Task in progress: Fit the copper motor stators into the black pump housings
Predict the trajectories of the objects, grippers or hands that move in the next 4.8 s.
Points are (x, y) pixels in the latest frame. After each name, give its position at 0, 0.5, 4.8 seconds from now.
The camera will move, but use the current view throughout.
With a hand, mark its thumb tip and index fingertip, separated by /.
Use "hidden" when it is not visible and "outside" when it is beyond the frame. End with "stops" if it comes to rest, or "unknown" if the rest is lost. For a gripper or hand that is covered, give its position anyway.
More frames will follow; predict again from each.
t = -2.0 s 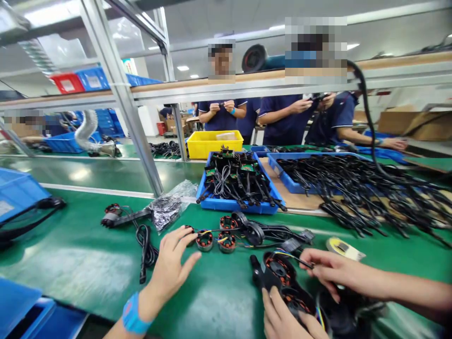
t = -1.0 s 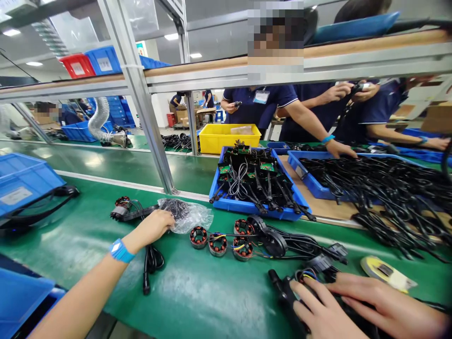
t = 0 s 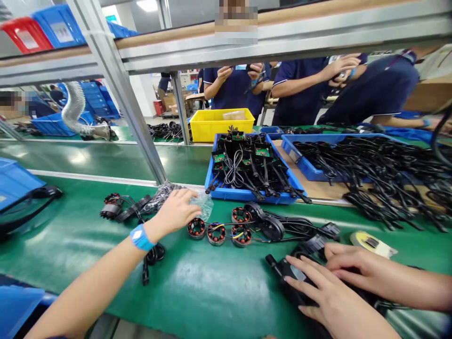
left hand: (198, 212)/(196, 210) (192, 194)/(190, 194) outside/(316, 337)
right hand: (327, 264)/(325, 284) (279, 275)/(273, 268) (314, 330)/(298, 312)

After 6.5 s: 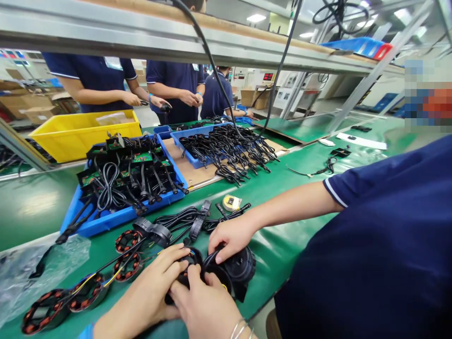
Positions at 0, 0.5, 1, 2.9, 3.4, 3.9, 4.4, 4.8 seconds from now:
black twin pump housing with copper stators: (192, 273) (191, 272) (188, 274) (183, 278) (190, 268) (193, 276) (197, 287) (204, 285)
left hand: (185, 301)/(189, 267) (191, 338)/(190, 268) outside/(188, 271) (180, 270)/(187, 258) (176, 281)/(182, 273) (179, 284)/(182, 280) (183, 288)/(184, 284) (223, 327)/(188, 273)
right hand: (178, 308)/(173, 283) (175, 323)/(173, 292) (174, 322)/(170, 294) (182, 310)/(182, 310) (174, 313)/(175, 307) (181, 309)/(185, 307) (183, 319)/(178, 309) (197, 298)/(185, 289)

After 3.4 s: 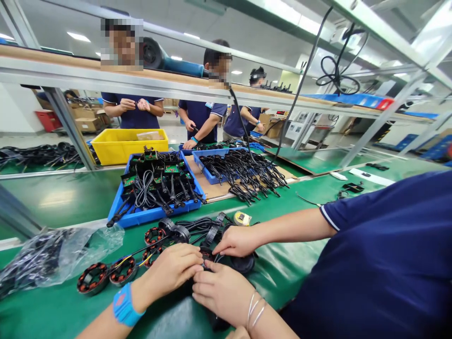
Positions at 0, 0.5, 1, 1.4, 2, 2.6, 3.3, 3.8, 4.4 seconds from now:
black twin pump housing with copper stators: (206, 266) (207, 273) (209, 285) (215, 288) (206, 286) (197, 291) (206, 297) (208, 290) (216, 292)
small black plastic bracket: hidden hidden hidden hidden hidden hidden hidden outside (305, 334)
left hand: (199, 267)/(203, 264) (201, 271)/(202, 270) (204, 275)/(203, 273) (234, 317)/(206, 268) (219, 321)/(200, 279) (206, 328)/(194, 287) (209, 331)/(194, 298) (219, 322)/(199, 275) (230, 315)/(207, 271)
right hand: (194, 296)/(192, 295) (198, 297)/(200, 299) (205, 296)/(200, 290) (214, 285)/(204, 278) (199, 310)/(194, 302) (201, 327)/(199, 313) (208, 337)/(201, 321) (217, 332)/(206, 316) (217, 262)/(221, 269)

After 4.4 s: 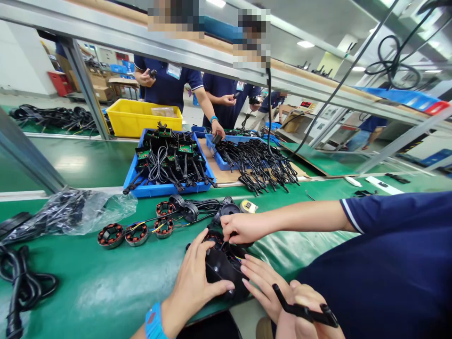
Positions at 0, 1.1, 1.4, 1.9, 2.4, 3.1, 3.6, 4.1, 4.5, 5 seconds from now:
black twin pump housing with copper stators: (221, 264) (216, 265) (214, 265) (210, 260) (200, 246) (197, 236) (197, 235) (197, 232) (195, 233) (197, 228)
small black plastic bracket: (302, 310) (267, 277) (247, 266) (238, 268) (228, 275) (222, 269) (234, 222) hidden hidden hidden
left hand: (232, 284)/(214, 245) (226, 302)/(218, 286) (214, 310)/(209, 283) (230, 317)/(204, 277) (190, 289)/(195, 256) (181, 271)/(193, 254) (185, 260)/(195, 248) (185, 257)/(194, 245) (191, 259)/(195, 246) (194, 230)/(194, 233)
right hand: (224, 239)/(227, 246) (277, 288)/(277, 283) (249, 268)/(246, 261) (242, 271)/(238, 269) (230, 266)/(227, 268) (224, 274)/(223, 274) (237, 234)/(233, 230) (208, 231)/(201, 224) (204, 234)/(195, 229) (210, 233)/(198, 236)

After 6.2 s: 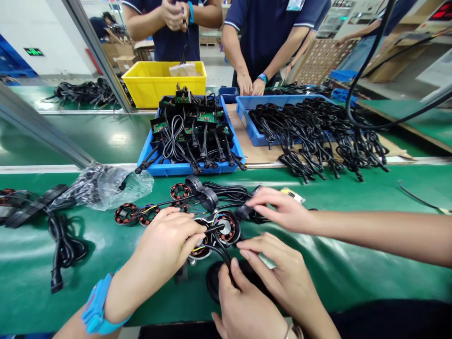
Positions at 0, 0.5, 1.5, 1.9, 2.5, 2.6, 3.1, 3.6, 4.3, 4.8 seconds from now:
black twin pump housing with copper stators: (213, 235) (212, 234) (210, 235) (210, 238) (207, 242) (207, 241) (209, 240) (205, 228) (205, 238) (209, 234)
left hand: (201, 233)/(205, 233) (200, 231)/(204, 227) (186, 239)/(191, 226) (187, 239)/(192, 224) (199, 269)/(195, 231) (203, 282)/(197, 232) (196, 257)/(201, 236) (190, 246)/(198, 231) (198, 260)/(197, 230) (195, 229)/(190, 230)
right hand: (245, 251)/(238, 248) (236, 232)/(229, 228) (246, 237)/(237, 237) (247, 238)/(238, 238) (232, 244)/(224, 243) (217, 262)/(215, 257) (221, 274)/(211, 266) (219, 219)/(213, 219) (233, 270)/(226, 259) (226, 244)/(216, 234)

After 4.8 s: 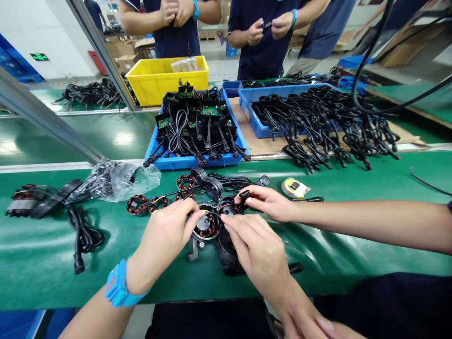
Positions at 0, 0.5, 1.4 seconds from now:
left hand: (202, 214)/(197, 216) (202, 216)/(201, 218) (218, 253)/(205, 220)
right hand: (232, 226)/(222, 217) (231, 223)/(221, 216) (243, 199)/(235, 200)

